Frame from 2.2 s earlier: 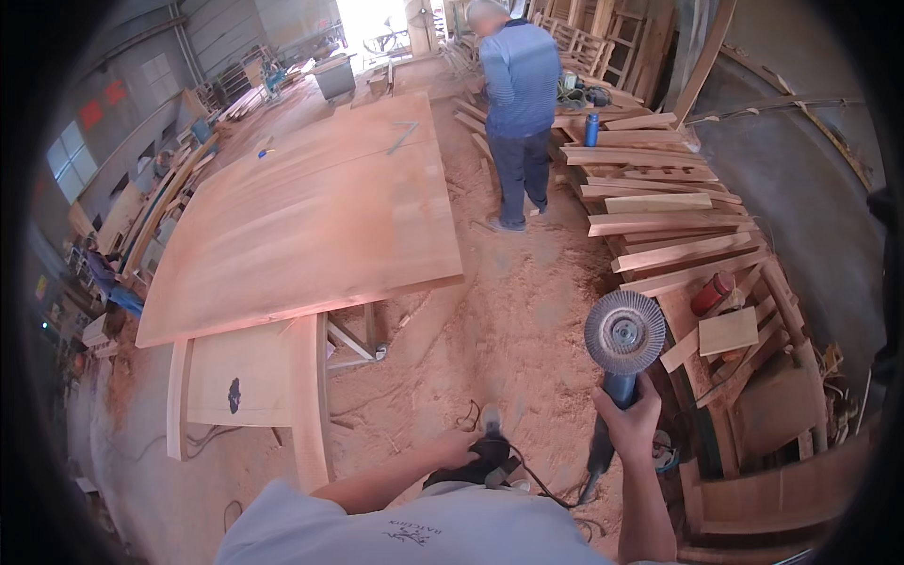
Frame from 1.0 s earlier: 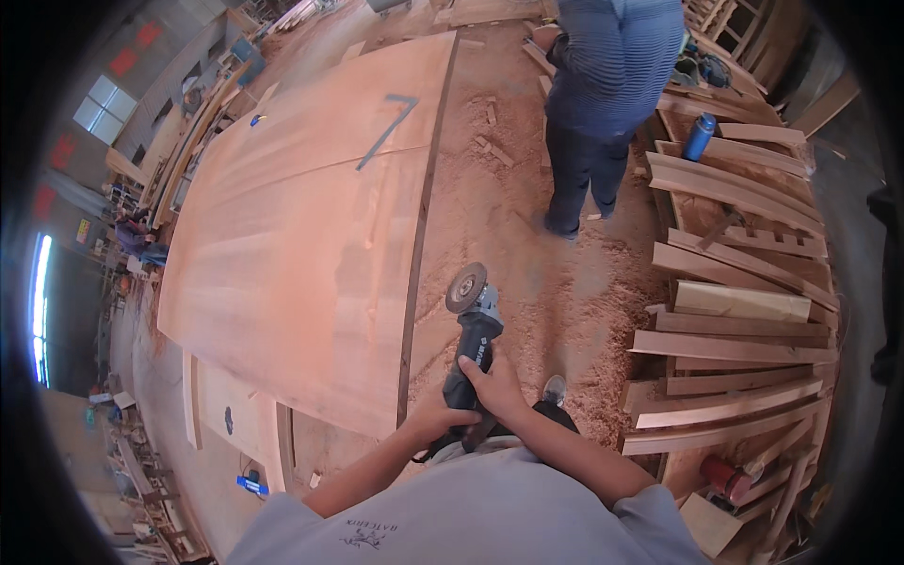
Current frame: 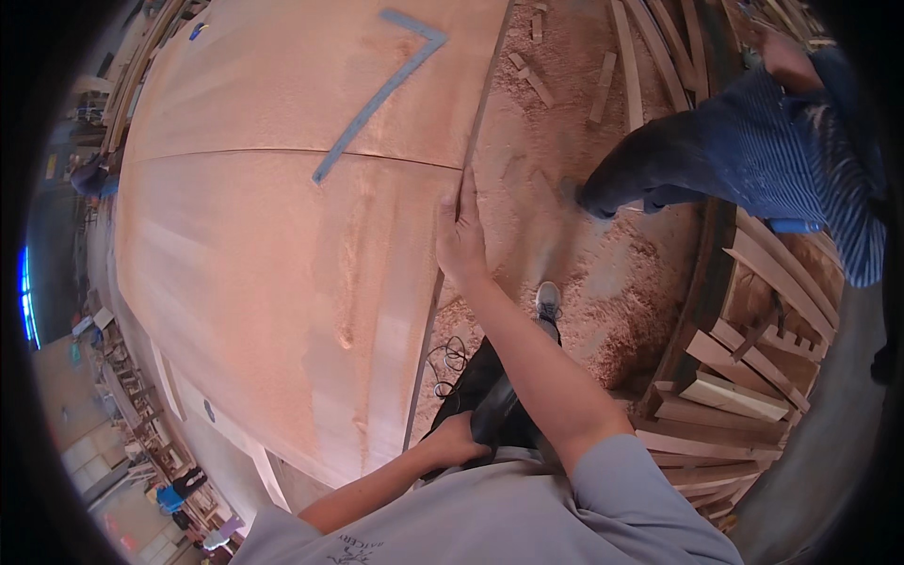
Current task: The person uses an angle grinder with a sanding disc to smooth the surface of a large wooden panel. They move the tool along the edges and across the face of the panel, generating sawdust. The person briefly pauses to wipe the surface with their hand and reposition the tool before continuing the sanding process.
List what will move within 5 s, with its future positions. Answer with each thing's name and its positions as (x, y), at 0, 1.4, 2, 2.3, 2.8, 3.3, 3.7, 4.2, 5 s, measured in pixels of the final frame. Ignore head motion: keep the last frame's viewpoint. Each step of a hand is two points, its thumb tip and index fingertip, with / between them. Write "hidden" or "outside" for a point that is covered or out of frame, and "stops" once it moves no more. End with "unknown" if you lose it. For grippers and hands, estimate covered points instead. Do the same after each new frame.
angle grinder with sanding disc: (496, 405) (514, 391) (514, 392) (520, 385) (522, 370) (589, 373) (657, 350) (660, 329) (585, 355)
black grinder power cord: (449, 364) (449, 364) (449, 364) (449, 364) (449, 364) (501, 375) (544, 382) (464, 475) (414, 524)
left hand: (490, 451)/(480, 428) (507, 439)/(497, 421) (505, 440)/(500, 421) (510, 437)/(503, 420) (514, 428)/(501, 416) (583, 422)/(554, 432) (505, 427)/(489, 421) (445, 516)/(437, 516) outside
right hand: (442, 195)/(468, 168) (476, 193)/(489, 172) (450, 211)/(469, 182) (464, 247)/(465, 228) (582, 347)/(581, 342) (601, 345)/(586, 355) (673, 323)/(656, 328) (664, 308)/(655, 315) (587, 327)/(573, 338)

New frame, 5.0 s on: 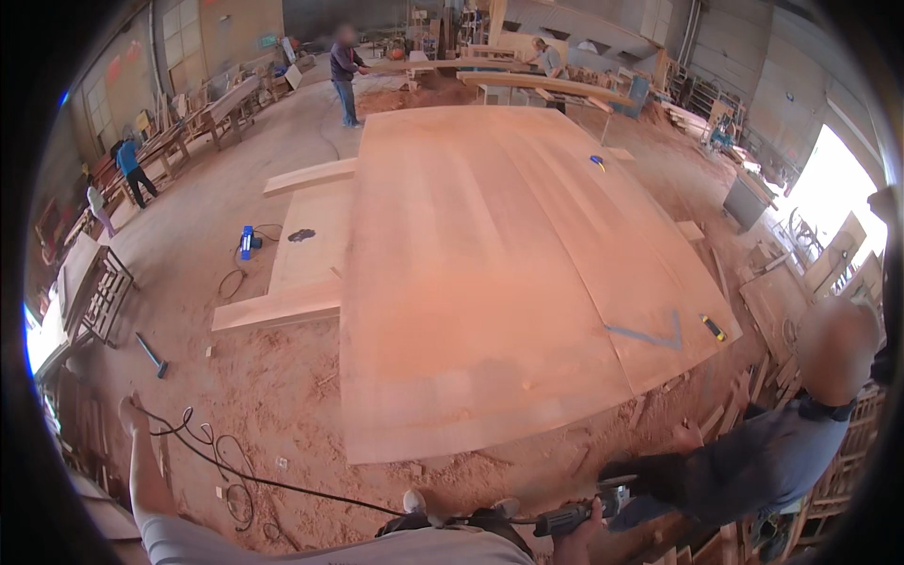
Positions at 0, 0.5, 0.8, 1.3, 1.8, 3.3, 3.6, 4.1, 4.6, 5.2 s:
angle grinder with sanding disc: (582, 514) (602, 420) (551, 455) (524, 445) (462, 432) (229, 240) (208, 214) (243, 166) (291, 121) (347, 92)
black grinder power cord: (240, 473) (292, 497) (297, 502) (253, 505) (250, 496) (182, 333) (222, 269) (252, 228) (302, 193) (352, 163)
left hand: (130, 388)/(129, 398) (129, 404)/(130, 414) (130, 389)/(131, 401) (95, 413)/(98, 426) (105, 450)/(114, 461) (144, 273)/(143, 275) (178, 213)/(180, 216) (224, 172)/(228, 174) (269, 146)/(269, 148) (313, 127)/(313, 128)
right hand: (600, 500)/(588, 500) (622, 401)/(613, 401) (559, 441)/(551, 439) (517, 439)/(516, 428) (468, 419)/(460, 416) (225, 238)/(230, 239) (203, 216)/(208, 216) (239, 166)/(241, 167) (287, 120)/(291, 121) (349, 88)/(353, 91)

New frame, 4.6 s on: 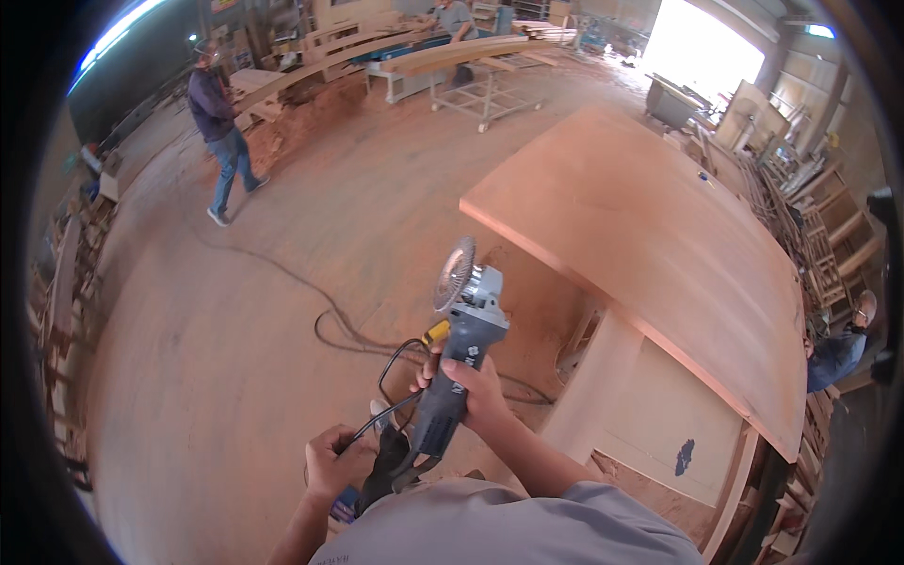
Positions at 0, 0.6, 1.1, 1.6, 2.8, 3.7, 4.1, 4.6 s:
angle grinder with sanding disc: (459, 356) (522, 175) (534, 112) (524, 94) (458, 82) (434, 90) (434, 98) (439, 86)
black grinder power cord: (388, 403) (392, 213) (425, 151) (447, 127) (480, 106) (467, 113) (466, 119) (468, 108)
left hand: (363, 439)/(363, 440) (291, 268)/(291, 269) (286, 197)/(284, 199) (380, 152)/(382, 151) (534, 166)/(550, 172) (520, 164)/(519, 166) (555, 169)/(552, 175) (559, 172)/(558, 180)
right hand: (445, 364)/(438, 349) (527, 161)/(523, 165) (549, 98)/(545, 103) (538, 80)/(540, 89) (463, 75)/(467, 88) (431, 84)/(437, 92) (436, 92)/(441, 105) (440, 77)/(443, 92)

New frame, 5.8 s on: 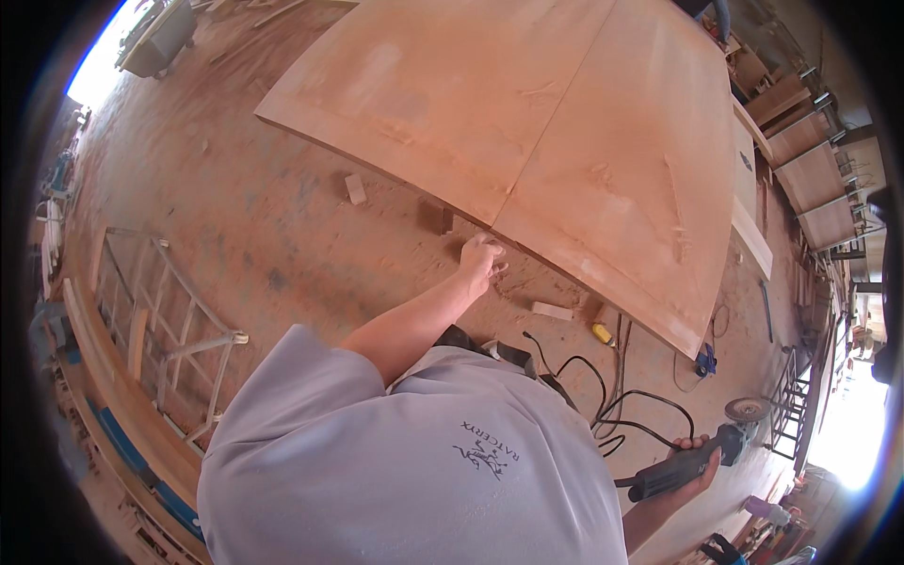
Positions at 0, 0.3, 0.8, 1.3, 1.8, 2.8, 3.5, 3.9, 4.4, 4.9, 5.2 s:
angle grinder with sanding disc: (692, 462) (689, 464) (677, 431) (650, 420) (629, 507) (685, 524) (726, 542) (738, 545) (746, 533) (745, 532) (746, 523)
black grinder power cord: (614, 410) (608, 412) (619, 389) (562, 385) (436, 266) (611, 428) (662, 442) (641, 430) (667, 483) (617, 433) (557, 414)
left hand: (500, 248)/(494, 233) (506, 250)/(504, 237) (583, 368)/(596, 355) (565, 382)/(569, 367) (362, 216)/(350, 221) (582, 417)/(601, 386) (642, 406)/(635, 406) (601, 379)/(608, 382) (671, 482)/(695, 457) (584, 407)/(580, 399) (492, 366)/(475, 366)
right hand: (721, 449)/(708, 438) (721, 446)/(707, 435) (707, 420)/(692, 412) (688, 409)/(670, 396) (650, 506)/(645, 495) (694, 529)/(698, 517) (739, 547)/(740, 539) (756, 544)/(758, 538) (761, 534)/(763, 525) (759, 536)/(761, 525) (760, 521)/(761, 509)

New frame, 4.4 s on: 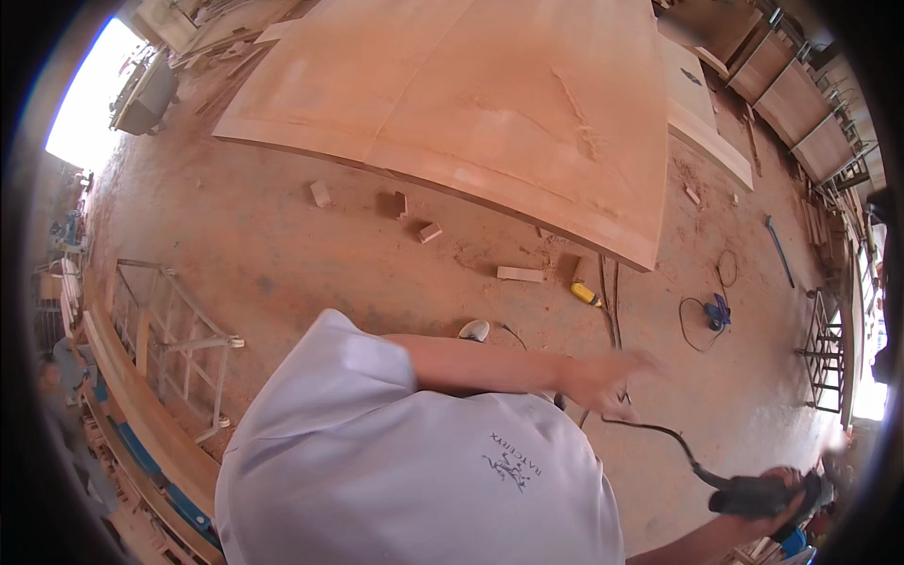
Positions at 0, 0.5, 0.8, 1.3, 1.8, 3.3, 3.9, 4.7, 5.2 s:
angle grinder with sanding disc: (774, 494) (776, 493) (774, 479) (752, 457) (675, 418) hidden hidden (526, 481) (553, 449)
black grinder power cord: (621, 421) (561, 368) (488, 354) (469, 299) (626, 344) (521, 310) (556, 482) (527, 369) (525, 358)
left hand: (627, 419)/(657, 379) (507, 336)/(507, 331) (402, 302)/(390, 307) (466, 298)/(459, 312) (619, 327)/(600, 328) (511, 289)/(507, 291) (540, 295)/(541, 299) (567, 287)/(564, 285) (559, 281)/(555, 278)
right hand: (797, 492)/(799, 477) (796, 496)/(798, 479) (794, 472)/(794, 455) (766, 443)/(765, 425) (675, 418)/(679, 394) (661, 527)/(653, 525) (637, 510)/(628, 508) (533, 478)/(525, 478) (556, 443)/(547, 446)

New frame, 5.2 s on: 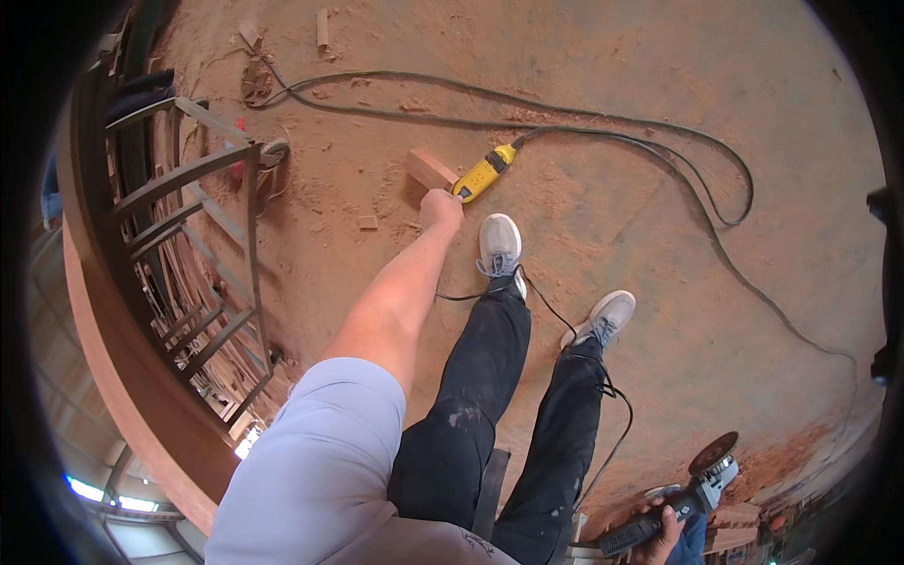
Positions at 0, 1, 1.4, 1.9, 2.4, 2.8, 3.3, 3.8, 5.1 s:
angle grinder with sanding disc: (671, 511) (690, 499) (726, 535) outside outside outside outside outside outside
black grinder power cord: (572, 332) (583, 336) (597, 395) outside outside outside (374, 550) (375, 544) (341, 537)
left hand: (463, 198)/(456, 202) (480, 187)/(465, 183) (612, 358)/(607, 346) outside outside outside outside/(401, 562) (388, 560)/(393, 557) (341, 536)/(346, 534)
right hand: (664, 509)/(669, 495) (667, 506)/(673, 497) (711, 539)/(723, 514) outside outside outside outside outside outside

